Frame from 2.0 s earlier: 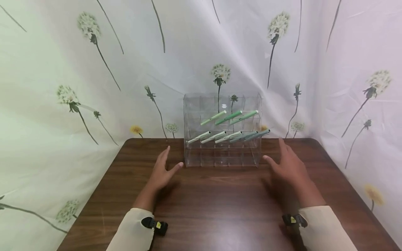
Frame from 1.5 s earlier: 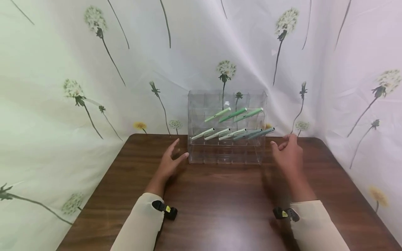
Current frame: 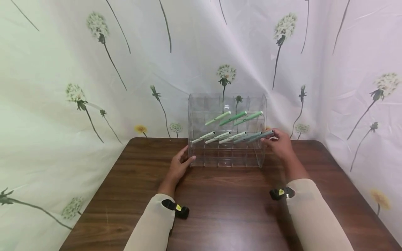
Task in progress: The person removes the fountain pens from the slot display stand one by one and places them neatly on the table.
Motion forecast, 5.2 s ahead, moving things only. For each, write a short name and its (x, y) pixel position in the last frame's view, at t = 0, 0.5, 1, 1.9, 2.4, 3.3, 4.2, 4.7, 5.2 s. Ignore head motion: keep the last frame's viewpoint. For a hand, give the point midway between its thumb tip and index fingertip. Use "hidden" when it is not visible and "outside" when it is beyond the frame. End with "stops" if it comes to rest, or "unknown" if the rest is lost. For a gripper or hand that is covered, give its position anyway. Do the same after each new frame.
blue-gray fountain pen: (261, 137) (265, 135) (275, 132) (274, 142) (261, 155) (235, 169) (213, 181) (203, 186) (198, 189)
right hand: (254, 137) (259, 135) (266, 132) (267, 140) (255, 142) (228, 156) (205, 169) (194, 174) (189, 177)

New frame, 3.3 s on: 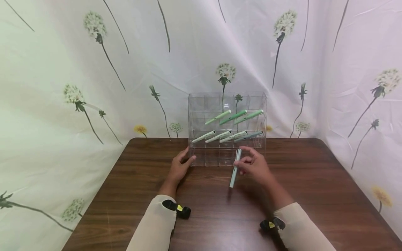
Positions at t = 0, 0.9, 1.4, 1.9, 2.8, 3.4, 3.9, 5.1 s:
blue-gray fountain pen: (236, 168) (213, 181) (204, 186) (199, 189) stops
right hand: (229, 155) (206, 169) (195, 174) (189, 177) (189, 177) (189, 177) (195, 175) (218, 167)

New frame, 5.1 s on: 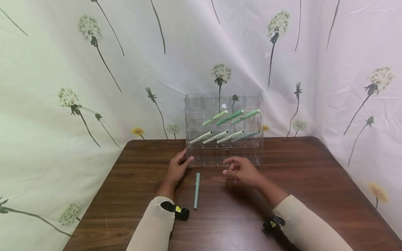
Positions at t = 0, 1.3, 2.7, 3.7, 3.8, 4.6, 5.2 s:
blue-gray fountain pen: (245, 137) (245, 137) (245, 136) (251, 132) (253, 132) (263, 126) (266, 128)
right hand: (216, 167) (244, 143) (240, 131) (248, 127) (249, 126) (262, 116) (262, 119)

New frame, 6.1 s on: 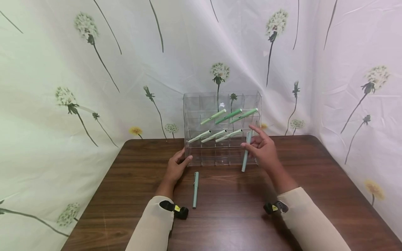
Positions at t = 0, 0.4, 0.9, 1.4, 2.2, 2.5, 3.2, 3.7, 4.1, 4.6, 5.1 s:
blue-gray fountain pen: (246, 151) (238, 153) (229, 161) (221, 167) (211, 179) (207, 184) (204, 188) stops
right hand: (237, 135) (231, 139) (220, 147) (211, 154) (202, 167) (198, 172) (193, 176) stops

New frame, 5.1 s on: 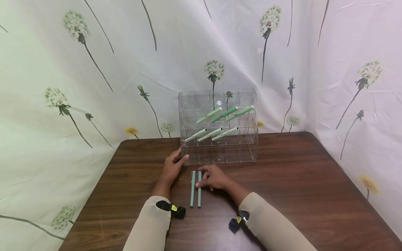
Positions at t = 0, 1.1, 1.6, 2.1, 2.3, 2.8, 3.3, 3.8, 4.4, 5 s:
right hand: (189, 176) (195, 173) (204, 167) (214, 154) (217, 150) (226, 141) (225, 130) (221, 129) stops

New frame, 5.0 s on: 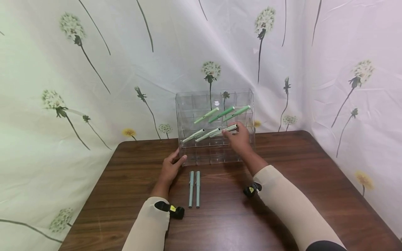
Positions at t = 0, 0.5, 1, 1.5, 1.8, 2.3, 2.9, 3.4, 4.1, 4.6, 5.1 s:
pale mint-white fountain pen: (224, 131) (226, 127) (234, 126) (239, 133) (233, 143) (224, 154) (217, 164) (211, 173) (206, 182) (205, 185) (204, 189)
right hand: (218, 130) (221, 126) (227, 124) (234, 126) (230, 130) (219, 143) (209, 153) (202, 162) (196, 171) (195, 173) (194, 177)

